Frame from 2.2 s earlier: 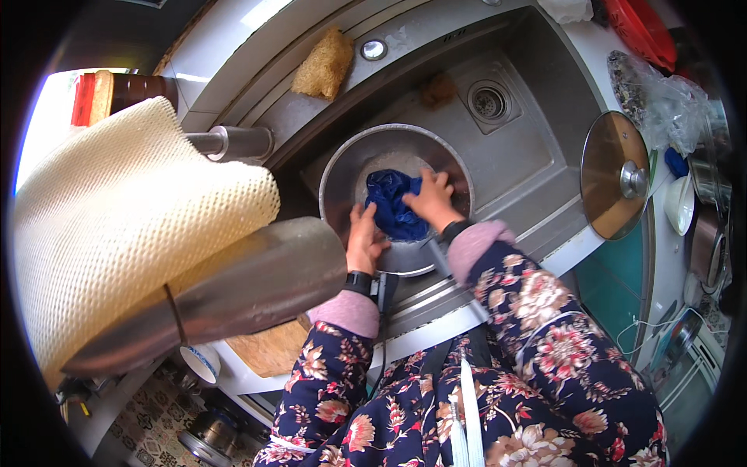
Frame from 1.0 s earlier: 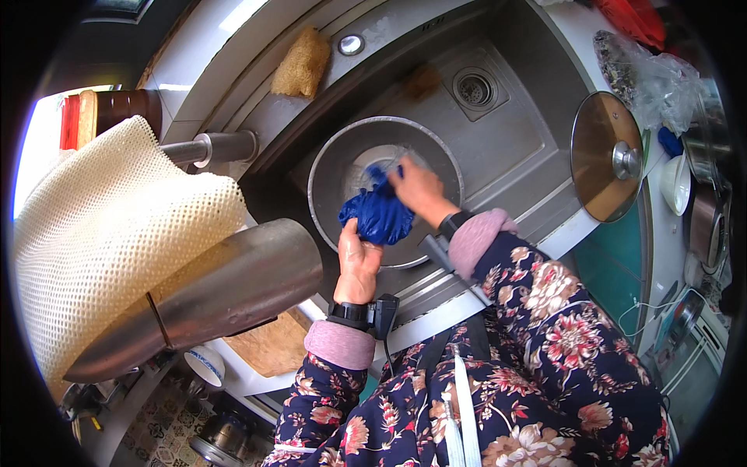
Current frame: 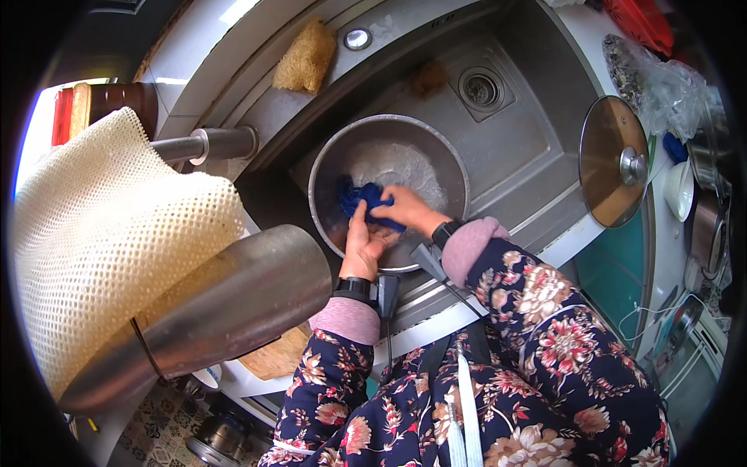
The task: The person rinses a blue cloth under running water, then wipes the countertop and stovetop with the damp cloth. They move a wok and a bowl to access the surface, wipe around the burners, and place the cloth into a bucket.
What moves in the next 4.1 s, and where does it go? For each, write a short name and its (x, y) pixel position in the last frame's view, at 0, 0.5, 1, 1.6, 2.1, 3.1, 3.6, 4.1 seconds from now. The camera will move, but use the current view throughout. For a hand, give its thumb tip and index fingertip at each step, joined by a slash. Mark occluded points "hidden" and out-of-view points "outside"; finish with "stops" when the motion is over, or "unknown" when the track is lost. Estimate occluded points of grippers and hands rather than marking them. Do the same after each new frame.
blue cloth: (366, 201) (386, 193) (377, 224) (368, 204) (369, 207) (390, 218) (390, 211) (380, 243)
left hand: (365, 206)/(372, 210) (364, 209)/(363, 220) (367, 210)/(385, 205) (364, 206)/(368, 199) (363, 211)/(377, 201) (386, 210)/(399, 210) (371, 206)/(384, 194) (363, 214)/(386, 210)
right hand: (372, 214)/(383, 202) (409, 173)/(416, 159) (363, 202)/(376, 197) (369, 226)/(367, 218) (362, 214)/(373, 207) (381, 181)/(391, 179) (386, 196)/(389, 177) (372, 267)/(373, 252)

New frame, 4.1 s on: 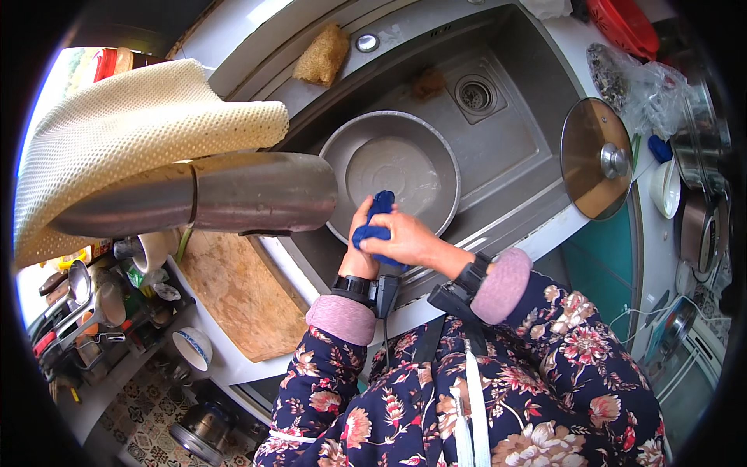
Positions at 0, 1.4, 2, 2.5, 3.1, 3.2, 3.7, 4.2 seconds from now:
blue cloth: (377, 226) (392, 187) (381, 219) (383, 226) (393, 212) (392, 213) (368, 183) (386, 199)
left hand: (362, 200)/(384, 199) (375, 199)/(357, 189) (391, 258)/(360, 252) (363, 209)/(353, 205) (356, 214)/(401, 191) (362, 203)/(395, 178) (385, 180)/(376, 175) (340, 195)/(358, 187)
right hand: (368, 246)/(370, 234) (415, 178)/(419, 159) (395, 174)/(373, 200) (393, 201)/(377, 219) (410, 204)/(383, 218) (410, 205)/(387, 224) (398, 223)/(399, 203) (399, 195)/(383, 208)

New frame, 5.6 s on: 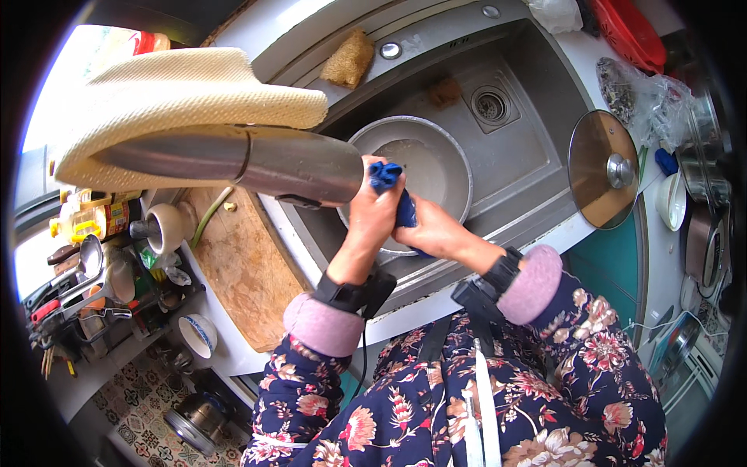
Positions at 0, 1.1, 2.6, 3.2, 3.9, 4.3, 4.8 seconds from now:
blue cloth: (394, 193) (416, 258) (425, 251) (417, 211) (404, 246) (389, 254) (431, 183)
left hand: (401, 175)/(390, 167) (398, 247)/(402, 227) (427, 295)/(442, 287) (393, 198)/(397, 189) (431, 244)/(440, 208) (441, 229)/(458, 210) (406, 185)/(422, 188)
right hand: (391, 229)/(394, 211) (426, 235)/(380, 278) (417, 211)/(409, 238) (403, 168)/(413, 157) (390, 248)/(385, 246) (383, 258)/(378, 258) (432, 157)/(430, 136)

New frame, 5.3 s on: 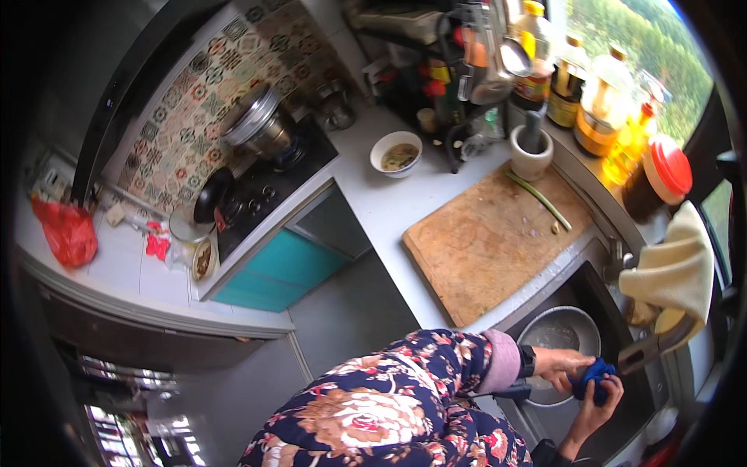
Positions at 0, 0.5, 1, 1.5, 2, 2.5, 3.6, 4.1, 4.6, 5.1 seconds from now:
blue cloth: (593, 379) (617, 366) (588, 392) (565, 420) (363, 384) (276, 316) (198, 291) (212, 296) (230, 274) (224, 281)
left hand: (591, 355)/(588, 367) (613, 378)/(620, 372) (594, 410)/(607, 395) (536, 408)/(568, 379) (355, 402)/(381, 372) (258, 282)/(271, 281) (208, 297)/(205, 294) (216, 302)/(214, 295) (236, 283)/(234, 274) (231, 290)/(228, 281)
right hand: (591, 382)/(602, 380) (585, 383)/(588, 384) (574, 392)/(588, 384) (537, 457)/(556, 435) (455, 375)/(461, 354) (297, 296)/(303, 293) (309, 252)/(313, 254) (274, 258)/(280, 260) (280, 259)/(285, 261) (231, 269)/(237, 270)

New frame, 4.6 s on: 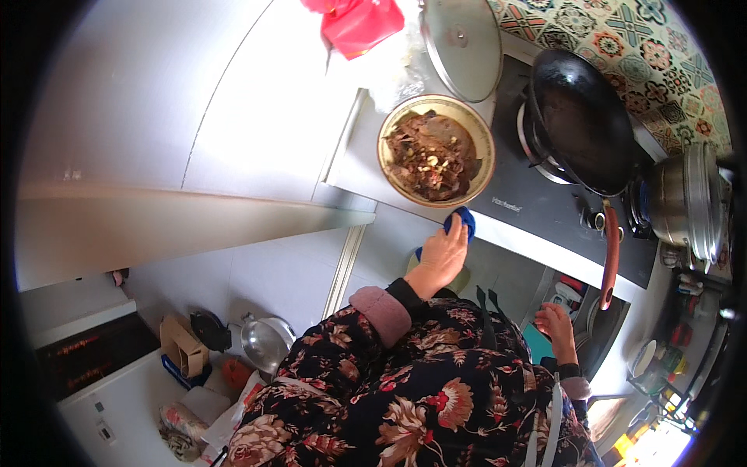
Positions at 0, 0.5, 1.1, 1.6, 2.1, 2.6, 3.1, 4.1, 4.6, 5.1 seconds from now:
blue cloth: (460, 224) (440, 225) (394, 282) (480, 248) (499, 175) (503, 136) (512, 139) (512, 139) (512, 139) hidden
black wok with red handle: (581, 121) (581, 121) (581, 121) (581, 121) (581, 121) (581, 121) (581, 121) (617, 164) (624, 300) (609, 368)
glass lid with red knob: (462, 41) (462, 41) (462, 41) (462, 41) (462, 41) (462, 41) (490, 39) (472, 53) (635, 215) (621, 384)
left hand: (454, 246)/(459, 224) (430, 242)/(434, 218) (392, 289)/(391, 270) (473, 249)/(461, 220) (490, 176)/(492, 149) (496, 136)/(492, 113) (452, 44)/(443, 44) (468, 54)/(471, 51) (643, 184)/(651, 172) (620, 391)/(625, 393)
right hand: (547, 310)/(541, 308) (481, 239)/(474, 229) (431, 199)/(438, 190) (498, 218)/(486, 216) (563, 339)/(558, 335) (575, 342)/(568, 340) (620, 235)/(623, 231) (598, 272)/(603, 267) (569, 367)/(572, 362) (562, 411)/(564, 410)

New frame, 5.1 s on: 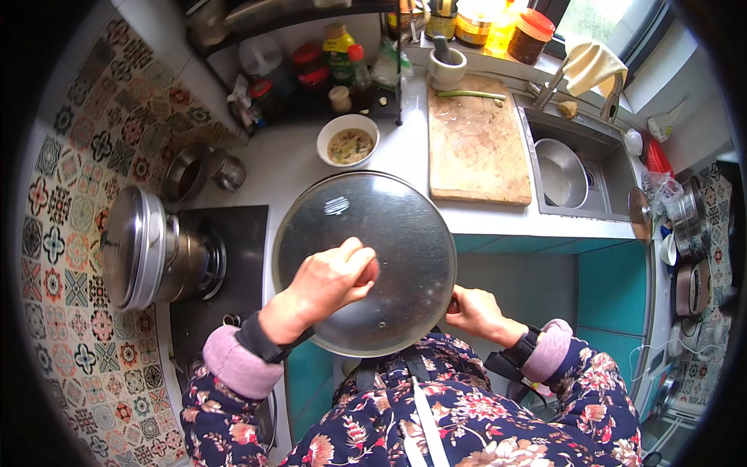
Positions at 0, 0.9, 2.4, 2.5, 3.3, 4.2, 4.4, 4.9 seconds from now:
blue cloth: hidden hidden (225, 434) (226, 435) (240, 429) (239, 429) (227, 422) (221, 416)
black wok with red handle: (364, 266) (482, 161) hidden hidden hidden hidden hidden hidden
glass lid with red knob: (364, 263) (314, 282) stops
left hand: (369, 279)/(365, 270) (466, 160)/(474, 134) (223, 443)/(217, 439) (226, 443)/(220, 439) (247, 432)/(239, 430) (241, 424)/(232, 423) (223, 417)/(214, 416) (216, 415)/(210, 412)
right hand: (446, 313)/(447, 302) (515, 232)/(518, 228) (308, 361)/(306, 358) (306, 359)/(304, 356) (315, 363)/(313, 361) (326, 365)/(325, 362) (320, 367)/(320, 364) (336, 366)/(336, 363)

